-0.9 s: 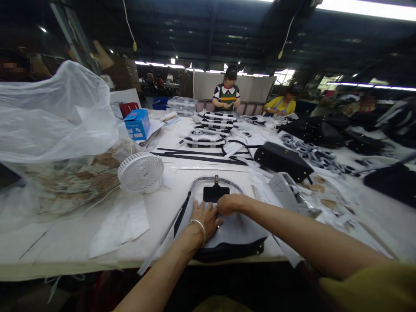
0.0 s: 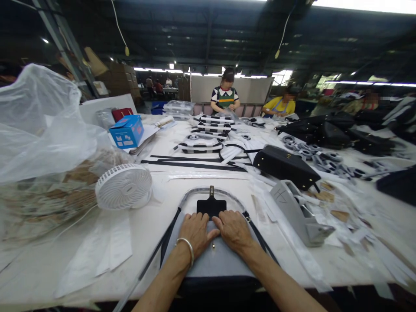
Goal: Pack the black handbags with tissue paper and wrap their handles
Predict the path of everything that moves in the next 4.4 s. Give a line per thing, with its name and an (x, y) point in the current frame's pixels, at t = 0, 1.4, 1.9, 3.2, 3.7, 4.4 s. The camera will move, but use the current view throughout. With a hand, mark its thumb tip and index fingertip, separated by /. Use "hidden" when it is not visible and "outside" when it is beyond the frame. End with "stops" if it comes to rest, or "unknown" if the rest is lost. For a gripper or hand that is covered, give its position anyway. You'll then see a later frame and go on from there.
black handbag with tissue covering: (213, 250) (211, 223) (211, 243) (210, 256) (209, 259) (212, 265)
left hand: (218, 228)/(207, 224) (212, 226)/(208, 216) (203, 224)/(204, 219) (190, 221)/(194, 218) (190, 222)/(196, 219) (213, 265)/(221, 267)
right hand: (215, 218)/(220, 222) (207, 201)/(207, 198) (212, 218)/(209, 216) (218, 256)/(211, 255) (217, 256)/(212, 257) (217, 267)/(212, 265)

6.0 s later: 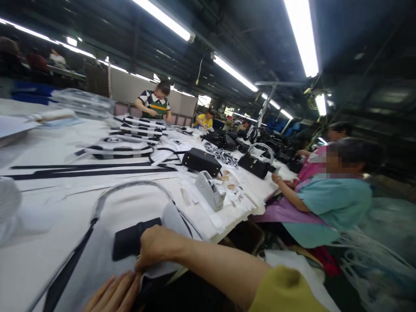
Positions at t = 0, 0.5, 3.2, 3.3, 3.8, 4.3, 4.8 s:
black handbag with tissue covering: (133, 260) (137, 256) hidden hidden (153, 225) (144, 233) (138, 235)
folded white tissue sheet: hidden hidden hidden hidden hidden (175, 187) (141, 216)
left hand: (129, 302)/(145, 281) (133, 303)/(143, 272) unknown
right hand: (137, 272)/(145, 255) (139, 259)/(139, 259) outside/(254, 309) outside unknown

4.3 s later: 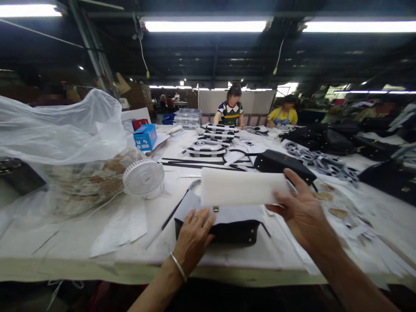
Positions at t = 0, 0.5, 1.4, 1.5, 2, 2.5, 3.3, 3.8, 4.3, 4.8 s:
folded white tissue sheet: (244, 187) (215, 203) (215, 203) (214, 207) (215, 224) (215, 219) (213, 211) (213, 210) (216, 207) (216, 203)
left hand: (209, 231)/(216, 216) (209, 222)/(214, 210) (202, 205)/(211, 205) (201, 212)/(211, 209) (212, 250)/(213, 225) (211, 241)/(215, 221) (211, 233)/(214, 210) (216, 230)/(215, 208) (212, 216)/(214, 204) (210, 209)/(215, 203)
right hand: (279, 193)/(286, 175) (236, 199)/(239, 186) (224, 206)/(221, 200) (224, 215)/(219, 207) (225, 232)/(218, 222) (219, 243)/(217, 220) (219, 242)/(216, 202) (224, 236)/(218, 203) (240, 197)/(243, 190) (241, 195)/(244, 188)

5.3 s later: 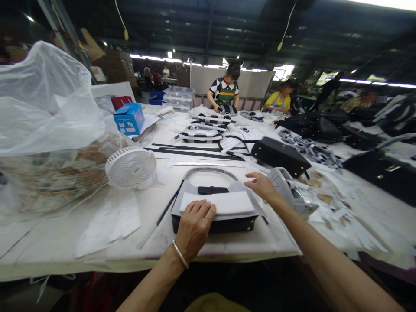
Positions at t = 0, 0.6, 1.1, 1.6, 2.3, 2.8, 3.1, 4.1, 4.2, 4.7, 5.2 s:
black handbag with tissue covering: (214, 211) (213, 209) (213, 211) (213, 210) (213, 205) stops
folded white tissue sheet: (216, 204) (215, 204) (214, 214) (214, 216) (212, 210) (212, 211) (213, 211) (217, 210) stops
left hand: (213, 213)/(217, 207) (215, 223)/(213, 203) (208, 238)/(212, 211) (205, 231)/(213, 211) (192, 214)/(204, 207) (198, 220)/(208, 207) (199, 219)/(213, 206) (199, 223)/(213, 207) (199, 223)/(214, 207) (200, 225)/(214, 207) (204, 219)/(215, 206)
right hand: (245, 183)/(244, 177) (225, 225)/(218, 202) (223, 241)/(213, 209) (222, 237)/(213, 210) (226, 213)/(214, 206) (222, 215)/(214, 207) (226, 211)/(218, 205) (234, 225)/(222, 206) (234, 226)/(222, 206) (232, 221)/(221, 206) (228, 223)/(221, 206)

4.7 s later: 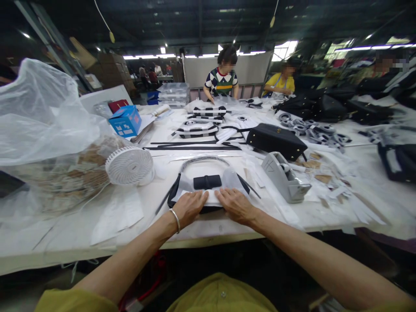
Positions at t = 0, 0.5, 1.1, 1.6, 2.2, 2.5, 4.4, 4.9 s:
folded white tissue sheet: (211, 198) (211, 197) (207, 187) (210, 191) (202, 190) (204, 193) (206, 195) (208, 193)
long narrow white paper strip: hidden hidden hidden hidden hidden hidden (230, 124) (229, 233)
left hand: (196, 212)/(208, 196) (199, 207)/(208, 194) (198, 196)/(204, 186) (199, 203)/(205, 191) (196, 196)/(204, 190) (193, 201)/(204, 191) (194, 204)/(206, 192) (201, 206)/(209, 191)
right hand: (225, 206)/(215, 194) (222, 208)/(214, 193) (213, 203)/(208, 180) (220, 193)/(213, 187) (209, 192)/(205, 186) (208, 196)/(207, 194) (244, 131)/(244, 127) (250, 209)/(257, 211)

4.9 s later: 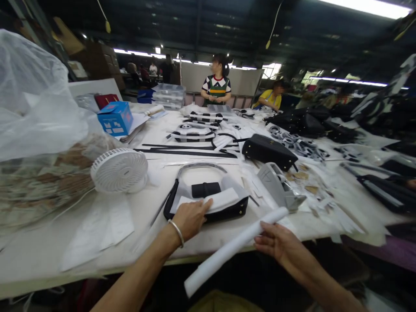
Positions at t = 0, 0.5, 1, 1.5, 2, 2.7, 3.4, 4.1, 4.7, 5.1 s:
folded white tissue sheet: (209, 203) (210, 203) (210, 206) (208, 202) (208, 195) (206, 197) (209, 201) (208, 201) (208, 200) (210, 194)
long narrow white paper strip: (235, 249) (208, 222) (203, 228) (209, 216) stops
left hand: (202, 218)/(211, 200) (202, 219)/(213, 203) (204, 220)/(212, 206) (200, 217)/(209, 204) (200, 215)/(207, 194) (200, 205)/(208, 200) (211, 220)/(210, 200) (204, 209)/(211, 200) (208, 215)/(211, 203) (209, 207)/(212, 199)
right hand: (258, 222)/(262, 224) (223, 215)/(226, 215) (226, 218)/(223, 223) (220, 213)/(210, 199) (217, 198)/(210, 191) (223, 205)/(214, 196) (220, 210)/(215, 199) (221, 204)/(215, 202) (221, 208)/(216, 205) (217, 213)/(215, 195)

